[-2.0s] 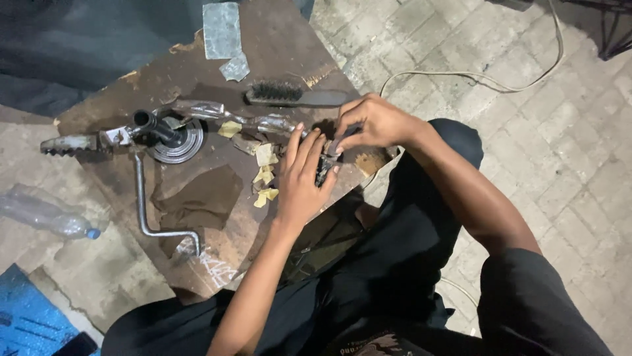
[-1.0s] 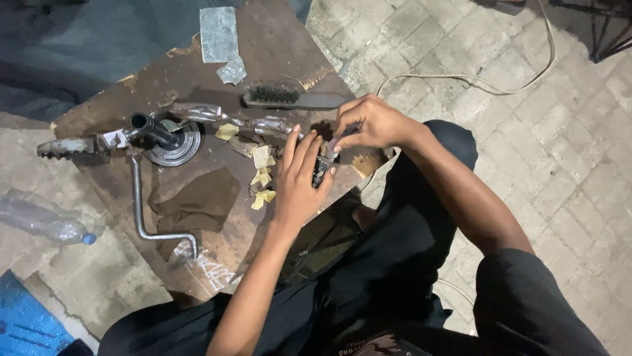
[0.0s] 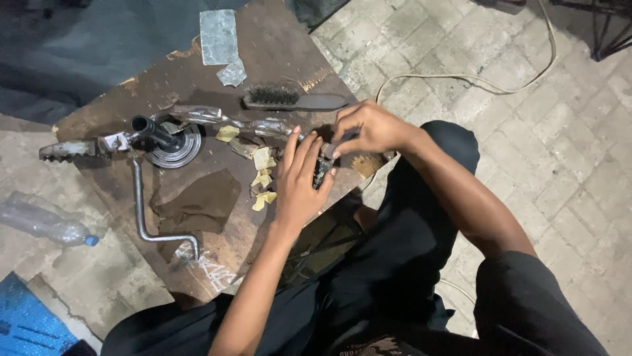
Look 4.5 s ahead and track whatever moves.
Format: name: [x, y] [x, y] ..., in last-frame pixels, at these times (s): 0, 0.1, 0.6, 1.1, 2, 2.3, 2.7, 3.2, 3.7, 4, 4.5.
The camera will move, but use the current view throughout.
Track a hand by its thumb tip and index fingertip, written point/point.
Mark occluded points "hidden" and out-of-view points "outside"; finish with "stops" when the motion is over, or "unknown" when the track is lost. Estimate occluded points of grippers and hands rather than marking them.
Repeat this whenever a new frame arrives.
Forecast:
small piece of sandpaper: [331, 150] [335, 135] [331, 150] stops
right hand: [335, 155]/[339, 147] [337, 142]/[342, 132] [336, 151]/[338, 142] [336, 159]/[338, 148] [336, 156]/[340, 146] [335, 157]/[337, 148] [335, 153]/[337, 144] [334, 162]/[336, 150] stops

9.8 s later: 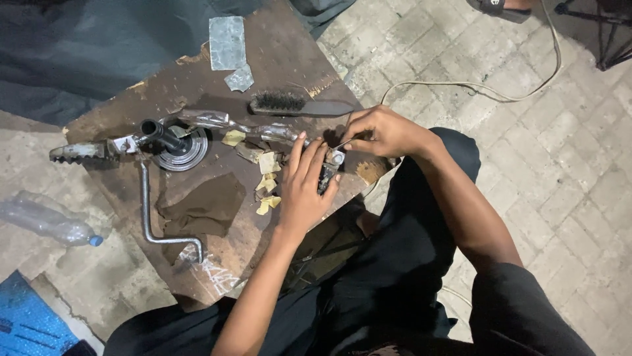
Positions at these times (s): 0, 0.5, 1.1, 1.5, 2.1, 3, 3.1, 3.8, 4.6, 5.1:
small piece of sandpaper: [341, 145] [339, 147] [336, 153] stops
right hand: [347, 146]/[347, 147] [339, 144]/[347, 146] [336, 156]/[339, 148] [339, 150]/[331, 139] [332, 143]/[328, 134] [335, 136]/[331, 126] stops

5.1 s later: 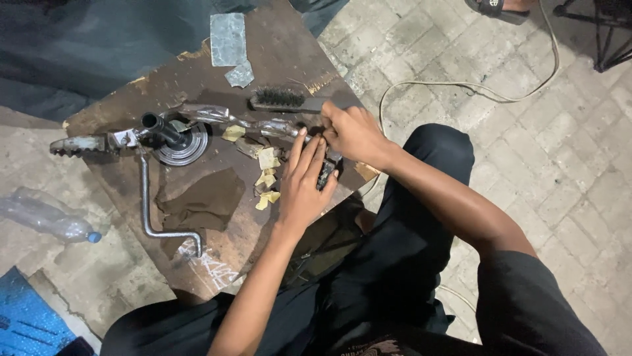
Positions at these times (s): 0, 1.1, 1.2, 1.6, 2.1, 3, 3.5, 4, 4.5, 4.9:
small piece of sandpaper: [332, 150] [340, 123] [349, 122] [351, 140] [338, 143] [340, 142] [335, 141] [336, 151] stops
right hand: [331, 131]/[331, 122] [335, 132]/[337, 109] [350, 128]/[346, 110] [351, 142]/[351, 136] [338, 141]/[339, 141] [336, 145]/[346, 142] [337, 143]/[339, 142] [340, 144]/[341, 144] [342, 148]/[341, 146] [345, 145]/[343, 146]

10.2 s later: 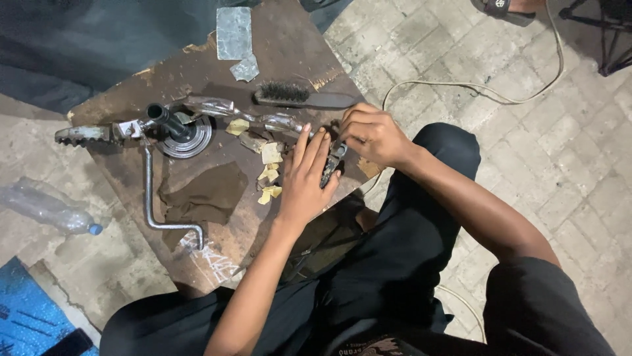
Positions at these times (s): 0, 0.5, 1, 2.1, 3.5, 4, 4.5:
small piece of sandpaper: [342, 140] [340, 142] [341, 139] [340, 144] [339, 151] stops
left hand: [338, 172]/[330, 136] [338, 172]/[330, 136] [340, 172]/[329, 137] [340, 173]/[329, 137] [341, 164]/[331, 144] [339, 159]/[333, 147] [339, 162]/[333, 150]
right hand: [341, 130]/[344, 141] [339, 133]/[343, 142] [342, 130]/[345, 140] [339, 135]/[342, 144] [340, 148]/[344, 141] [341, 136]/[340, 139] [339, 133]/[337, 137]

